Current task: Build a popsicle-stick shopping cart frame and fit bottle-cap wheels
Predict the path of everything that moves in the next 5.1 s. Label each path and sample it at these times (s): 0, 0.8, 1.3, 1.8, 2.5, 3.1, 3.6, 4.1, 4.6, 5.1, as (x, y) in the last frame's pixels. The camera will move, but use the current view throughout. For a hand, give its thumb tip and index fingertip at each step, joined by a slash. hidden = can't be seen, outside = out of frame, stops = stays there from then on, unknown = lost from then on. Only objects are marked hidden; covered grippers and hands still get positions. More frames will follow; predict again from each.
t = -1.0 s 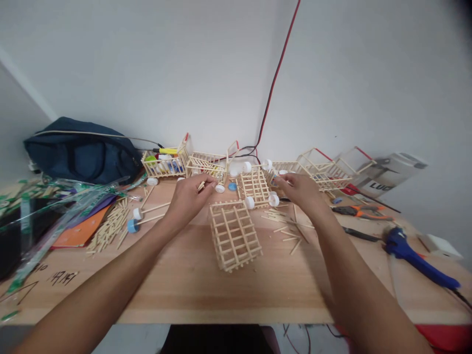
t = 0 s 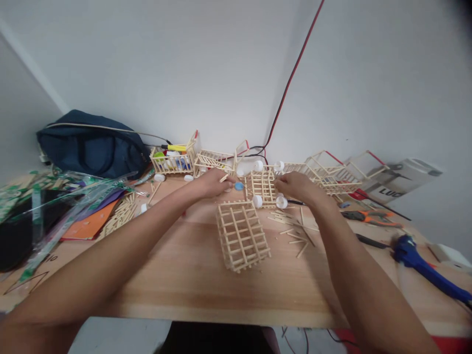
empty stick cart with white wheels: (262, 186) (282, 179) (276, 170) (294, 166) (282, 149) (271, 164) (269, 169) (266, 172) (262, 175) (255, 175)
blue bottle cap: (239, 185) (239, 185) (239, 185) (239, 185) (252, 194) (266, 204) (275, 208) (283, 208) (281, 211) (261, 215)
short wooden stick: (224, 177) (256, 153) (242, 152) (263, 144) (268, 140) hidden hidden hidden (264, 166) (212, 185)
left hand: (231, 189)/(235, 191) (283, 166)/(271, 169) (266, 157)/(264, 158) (287, 149)/(289, 154) (277, 145)/(275, 152) (269, 169)/(266, 173) (265, 170)/(263, 174) unknown
right hand: (279, 184)/(280, 194) (295, 177)/(290, 186) (261, 179)/(261, 174) (261, 200)/(259, 202) unknown

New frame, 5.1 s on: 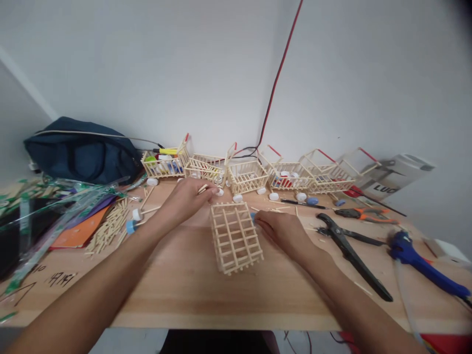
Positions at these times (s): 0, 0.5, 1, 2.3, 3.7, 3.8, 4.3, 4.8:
short wooden stick: (203, 188) (202, 196) (202, 197) (203, 197) (203, 197) (203, 197) (202, 197) (199, 200)
left hand: (217, 190)/(218, 198) (217, 199)/(219, 206) (218, 199)/(217, 207) (215, 200)/(215, 206) (215, 201)/(214, 207) (215, 200)/(213, 208) (215, 199)/(215, 207) (217, 203)/(208, 221)
right hand: (261, 220)/(260, 225) (261, 216)/(261, 218) (293, 177)/(294, 177) unknown

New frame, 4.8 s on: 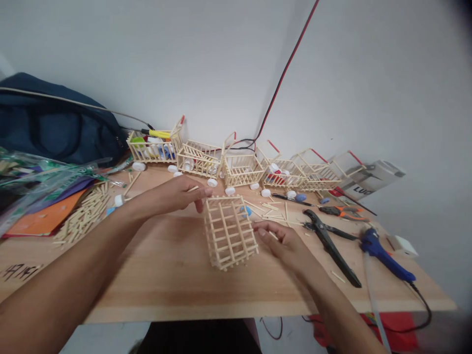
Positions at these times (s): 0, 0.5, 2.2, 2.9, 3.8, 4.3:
short wooden stick: (193, 189) (195, 189) (195, 191) (195, 189) (190, 167) (191, 182)
short wooden stick: hidden hidden hidden (269, 213) (256, 217) (235, 201)
left hand: (213, 193)/(201, 211) (217, 195)/(205, 208) (216, 196)/(204, 210) (216, 197)/(204, 210) (200, 177)/(202, 175) (207, 168)/(209, 174)
right hand: (259, 231)/(252, 233) (251, 226)/(240, 232) unknown

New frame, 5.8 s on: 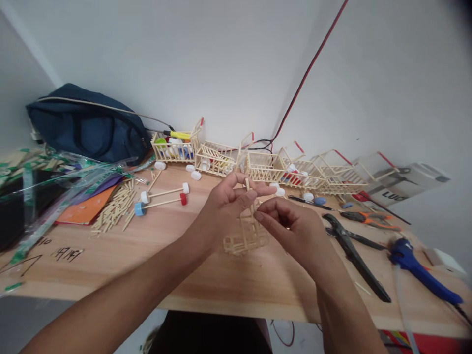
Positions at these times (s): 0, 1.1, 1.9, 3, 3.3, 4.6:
short wooden stick: (249, 190) (240, 205) (245, 211) (245, 211) (244, 210) hidden
short wooden stick: (254, 211) (251, 217) (255, 221) (254, 225) (253, 225) hidden
left hand: (264, 190)/(254, 192) (244, 207)/(251, 208) (248, 214)/(249, 218) (249, 214)/(251, 215) (246, 211)/(252, 211) (240, 237)/(256, 230)
right hand: (258, 214)/(259, 218) (257, 227)/(272, 243) (255, 231)/(267, 244) (262, 250)/(255, 233) (262, 250)/(255, 239) (260, 250)/(253, 241)

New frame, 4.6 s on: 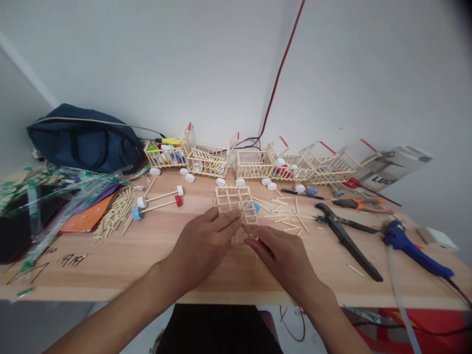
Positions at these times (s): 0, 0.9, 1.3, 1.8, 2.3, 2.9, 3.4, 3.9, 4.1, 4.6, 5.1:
short wooden stick: hidden (280, 238) hidden hidden hidden hidden (268, 237) (260, 232) (256, 230) (245, 225) (226, 255)
left hand: (229, 229)/(244, 222) (224, 231)/(243, 223) (227, 230)/(245, 224) (224, 228)/(243, 225) (227, 222)/(240, 227) (235, 216)/(237, 223) (237, 216)/(236, 224) (240, 220)/(241, 223) (241, 220)/(245, 221) (243, 222)/(242, 204) (225, 250)/(236, 263)
right hand: (250, 240)/(244, 233) (274, 221)/(267, 219) (262, 226)/(258, 228) (262, 228)/(258, 228) (262, 229)/(258, 229) (263, 229)/(259, 229) (270, 224)/(262, 222) (255, 237)/(253, 235) (256, 235)/(255, 235) (252, 245)/(253, 249) (234, 276)/(239, 275)

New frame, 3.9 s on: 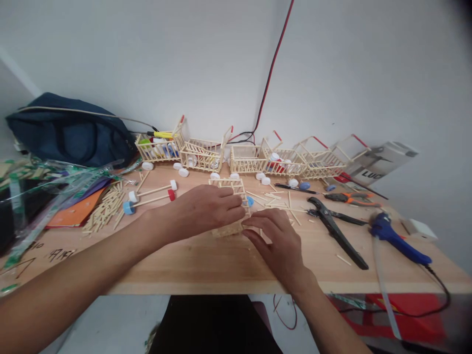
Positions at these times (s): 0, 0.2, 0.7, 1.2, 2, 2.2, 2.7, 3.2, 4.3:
short wooden stick: hidden hidden hidden (190, 257) (235, 216) (234, 217) (232, 240) hidden hidden
short wooden stick: (251, 225) (247, 223) (236, 217) (216, 246) (244, 201) (246, 206) (242, 224) (238, 217) (236, 218)
left hand: (232, 213)/(232, 216) (232, 213)/(236, 214) (233, 214)/(232, 196) (213, 240)/(225, 253) (248, 194)/(248, 197) (246, 199)/(248, 204) (245, 218)/(246, 227) (223, 216)/(225, 204) (212, 211)/(231, 208)
right hand: (247, 230)/(244, 227) (247, 228)/(246, 227) (243, 238)/(243, 241) (224, 267)/(230, 266) (254, 225)/(256, 237) (244, 231)/(248, 240) (252, 241)/(242, 247) (249, 239)/(250, 259) (244, 229)/(248, 227)

